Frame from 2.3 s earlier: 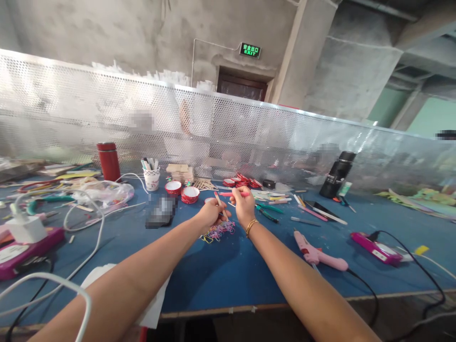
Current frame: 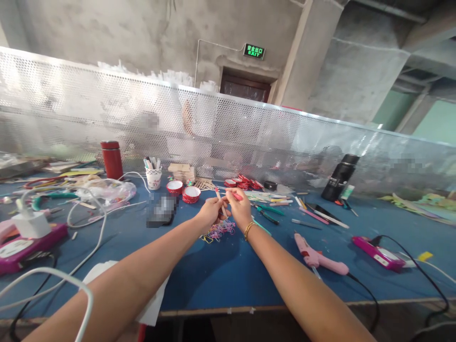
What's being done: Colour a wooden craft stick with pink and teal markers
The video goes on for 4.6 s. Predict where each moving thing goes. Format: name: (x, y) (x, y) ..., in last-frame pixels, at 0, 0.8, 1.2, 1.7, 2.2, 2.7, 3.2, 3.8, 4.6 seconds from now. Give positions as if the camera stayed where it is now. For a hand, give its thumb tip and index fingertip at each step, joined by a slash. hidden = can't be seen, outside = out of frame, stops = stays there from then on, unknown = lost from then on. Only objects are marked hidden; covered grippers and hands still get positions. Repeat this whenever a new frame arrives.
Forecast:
left hand: (225, 199)/(227, 205) (230, 206)/(230, 212) (231, 202)/(228, 211) (228, 207)/(231, 212) (238, 207)/(233, 217) (229, 203)/(229, 214) (233, 208)/(229, 220) stops
right hand: (228, 192)/(227, 192) (223, 197)/(227, 191) (223, 196)/(227, 191) (235, 184)/(230, 189) (241, 187)/(243, 191) (233, 187)/(235, 191) stops

